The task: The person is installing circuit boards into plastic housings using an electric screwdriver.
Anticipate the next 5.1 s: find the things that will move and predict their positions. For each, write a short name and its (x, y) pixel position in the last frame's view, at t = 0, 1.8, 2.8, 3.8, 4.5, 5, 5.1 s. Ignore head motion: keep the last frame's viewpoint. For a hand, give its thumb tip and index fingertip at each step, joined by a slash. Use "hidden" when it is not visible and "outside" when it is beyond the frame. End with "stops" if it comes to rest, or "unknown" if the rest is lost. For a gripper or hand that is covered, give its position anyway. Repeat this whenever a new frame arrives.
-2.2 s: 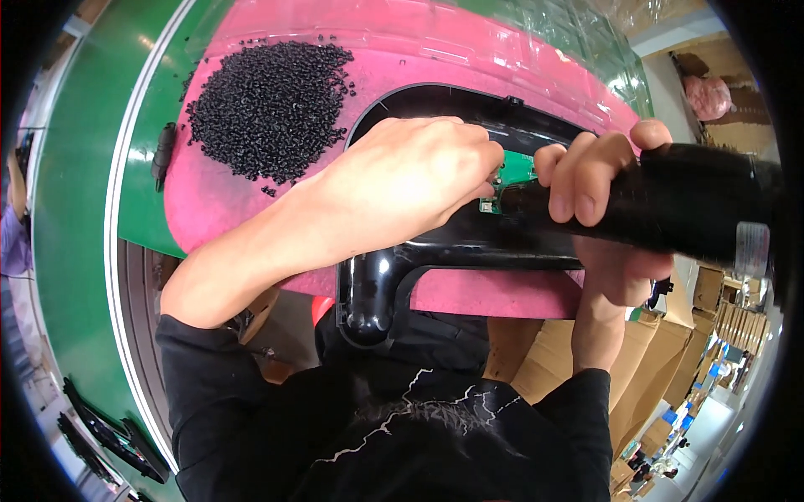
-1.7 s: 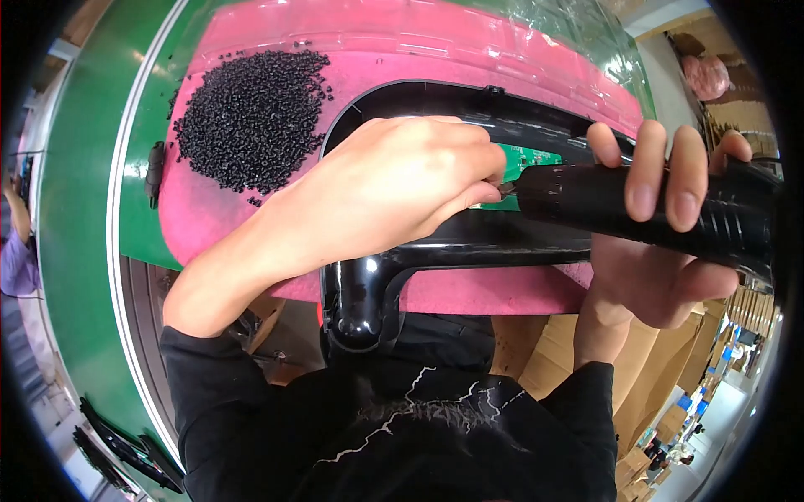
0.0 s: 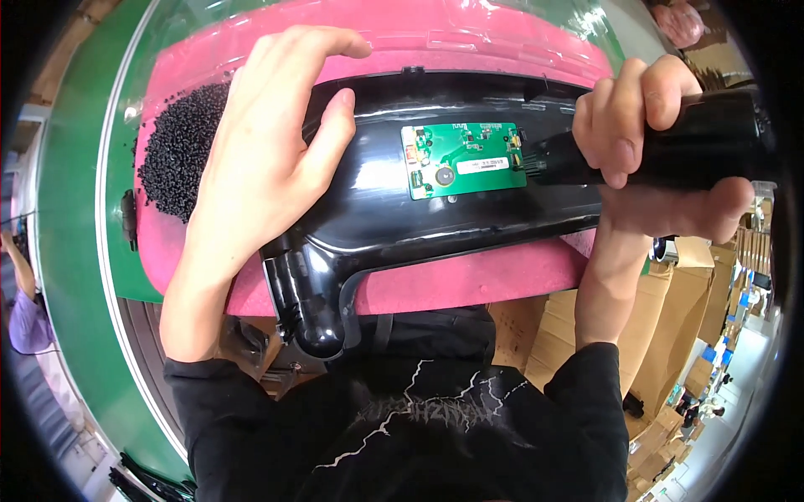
black electric screwdriver: (660, 144) (537, 14) stops
black plastic housing: (459, 176) (44, 277) (70, 301) stops
green circuit board: (464, 159) (52, 292) (76, 309) stops
black plastic housing: hidden hidden (534, 210) (353, 136) stops
green circuit board: hidden hidden hidden hidden (424, 84) (412, 173) (403, 162)
left hand: (333, 96)/(355, 50) (51, 323)/(52, 308) (401, 125)/(398, 52) (373, 121)/(383, 90) (341, 118)/(356, 14) (335, 201)/(349, 124) (329, 189)/(342, 115)
right hand: (764, 216)/(671, 85) (582, 353)/(577, 356) (581, 326)/(576, 317) outside (502, 49)/(489, 21) (456, 197)/(467, 123) (447, 179)/(452, 113)

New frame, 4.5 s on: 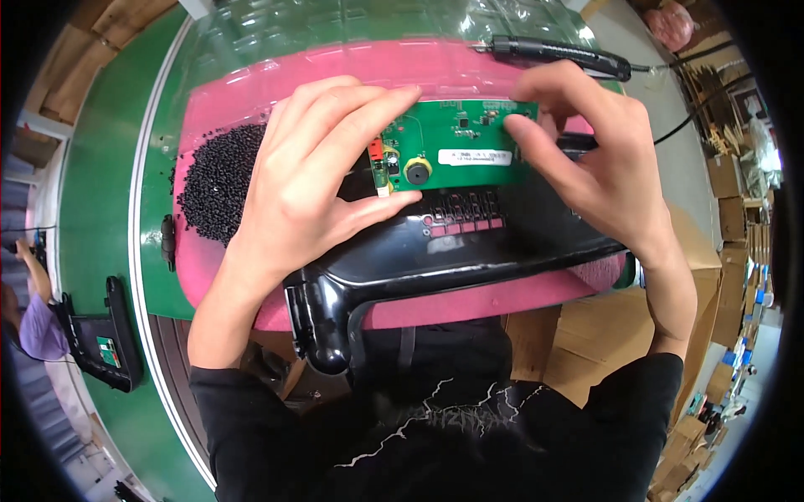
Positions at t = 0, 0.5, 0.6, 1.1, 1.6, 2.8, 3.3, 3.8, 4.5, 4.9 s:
black electric screwdriver: (557, 54) (557, 54) (557, 54) (557, 54) (557, 54) (607, 37) (555, 155) (558, 198) (566, 210) (558, 213)
green circuit board: (455, 146) (450, 229) (440, 219) (418, 220) (436, 221) (454, 200) stops
bunch of small black screws: hidden hidden hidden hidden hidden hidden (396, 173) (402, 188) (417, 163) (409, 153)
left hand: (392, 187)/(409, 98) (385, 257)/(396, 189) (378, 246)/(388, 180) (342, 239)/(359, 173) (358, 237)/(374, 173) (260, 110)/(262, 99) (381, 175)/(385, 161) (391, 185)/(392, 171) (397, 177)/(408, 146) (404, 179)/(414, 152)
right hand: (528, 124)/(518, 100) (490, 248)/(497, 183) (481, 232)/(482, 173) (453, 226)/(451, 167) (466, 227)/(463, 169) (548, 3)/outside (618, 84)/(549, 55) (630, 125)/(566, 94) (643, 185)/(611, 127) (624, 192)/(589, 125)

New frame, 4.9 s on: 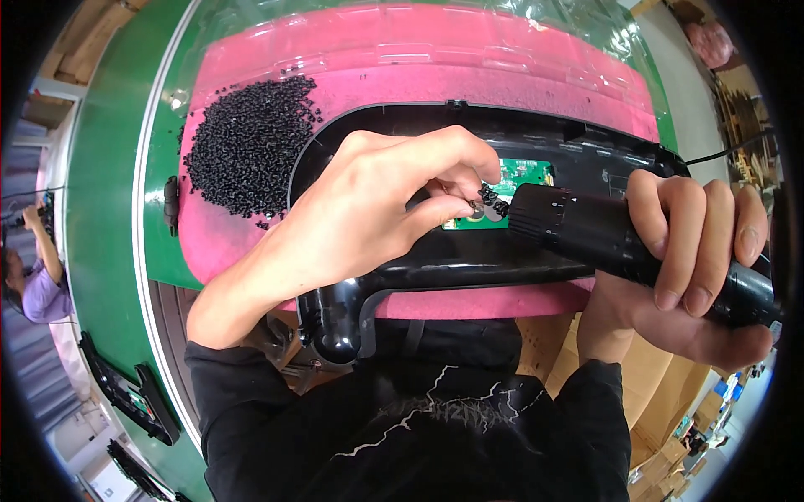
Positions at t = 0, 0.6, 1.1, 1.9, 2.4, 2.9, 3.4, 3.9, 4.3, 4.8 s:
black electric screwdriver: (628, 238) (657, 171) (636, 147) (580, 163) (579, 132) (501, 138) (179, 209) (332, 209) (580, 194) (526, 255)
bunch of small black screws: (494, 201) (558, 170) (543, 162) (460, 185) (456, 154) (429, 159) (396, 177) (357, 199) (446, 199) (437, 225)
left hand: (465, 208)/(483, 175) (454, 177)/(479, 158) (418, 176)/(457, 169) (445, 185)/(454, 154) (442, 167)/(453, 134) (403, 127)/(398, 119) (344, 147)/(334, 133) (376, 194)/(360, 174) (433, 204)/(425, 172) (403, 169)/(411, 163)
right hand: (742, 368)/(743, 251) (759, 203)/(702, 131) (727, 151)/(662, 103) (766, 208)/(721, 146) (751, 168)/(703, 108) (706, 175)/(644, 86) (288, 194)/(364, 21) (670, 138)/(608, 43) (765, 193)/(734, 122) (709, 230)/(661, 98)

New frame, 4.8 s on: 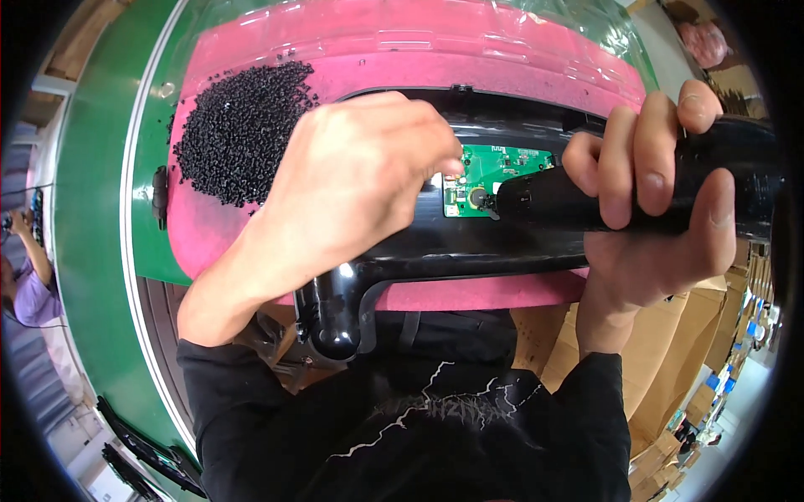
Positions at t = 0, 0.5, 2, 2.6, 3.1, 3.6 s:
black electric screwdriver: (634, 191) (557, 216) (702, 225) (705, 215) (714, 212) (677, 105)
left hand: (427, 158)/(438, 152) (409, 166)/(400, 151) (467, 195)/(491, 167) (458, 193)/(478, 170) (452, 163)/(466, 142) (421, 148)/(428, 86)
right hand: (726, 196)/(681, 92) (625, 271)/(589, 90) (768, 320)/(771, 186) unknown

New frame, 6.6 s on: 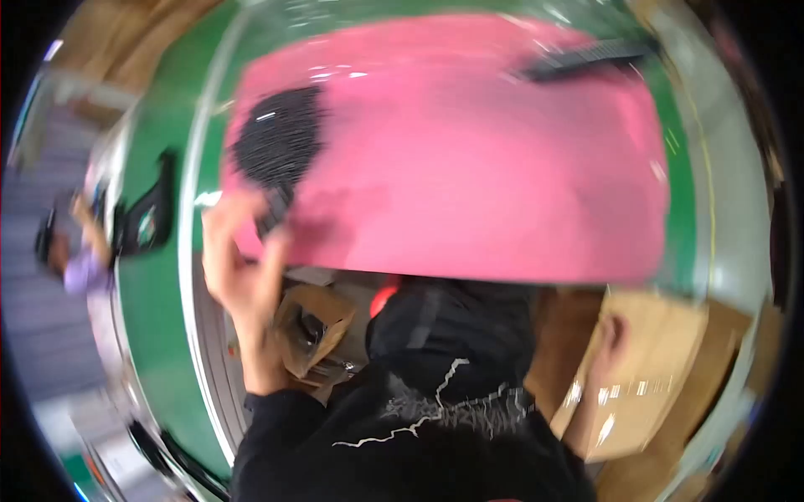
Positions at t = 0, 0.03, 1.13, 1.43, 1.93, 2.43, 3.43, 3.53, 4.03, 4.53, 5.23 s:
small black utility knife: (273, 211) (335, 243) (540, 378) (542, 375) (541, 375) (557, 365) (657, 389) (664, 383) (666, 382) (671, 381) (655, 384)
left hand: (289, 228)/(273, 204) (337, 254)/(331, 229) (557, 353)/(568, 335) (558, 349)/(568, 334) (566, 334)/(570, 330) (571, 308)/(569, 323) (573, 361)/(582, 358) (571, 363)/(577, 360) stops
right hand: (611, 326)/(614, 313) (595, 320)/(596, 304) (546, 384)/(542, 374) (549, 380)/(542, 373) (548, 380)/(540, 374) (564, 374)/(561, 354) (655, 385)/(659, 394) (659, 381)/(664, 389) (662, 391)/(666, 382) (668, 379)/(671, 388) (653, 382)/(653, 387)

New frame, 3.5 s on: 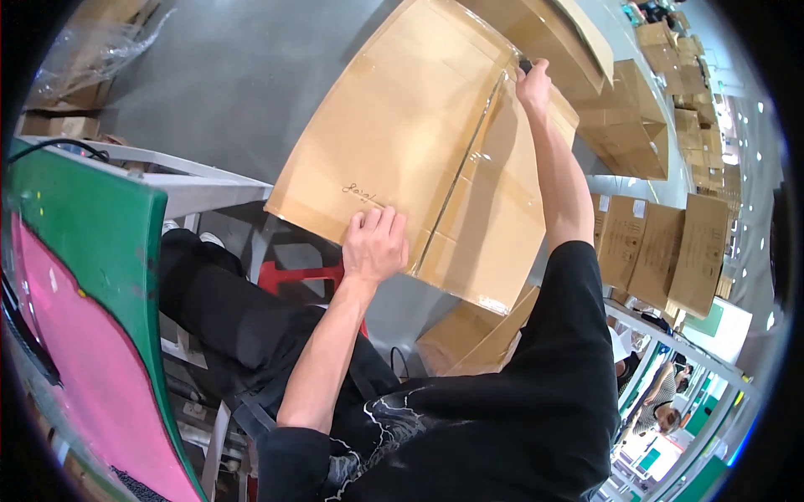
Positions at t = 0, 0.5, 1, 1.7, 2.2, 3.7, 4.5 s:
small black utility knife: (525, 67) (526, 61) (529, 53) (519, 78) (488, 141) (442, 266) (423, 286)
left hand: (400, 235)/(398, 229) (401, 237)/(398, 231) (404, 240)/(402, 237) (405, 236)/(401, 234) (407, 230)/(405, 228) (375, 250)/(385, 240) (375, 275)/(384, 244)
right hand: (517, 73)/(534, 68) (535, 71)/(526, 60) (523, 57)/(539, 55) (514, 79)/(522, 84) (486, 139)/(496, 139) (444, 259)/(440, 270) (422, 283)/(421, 282)

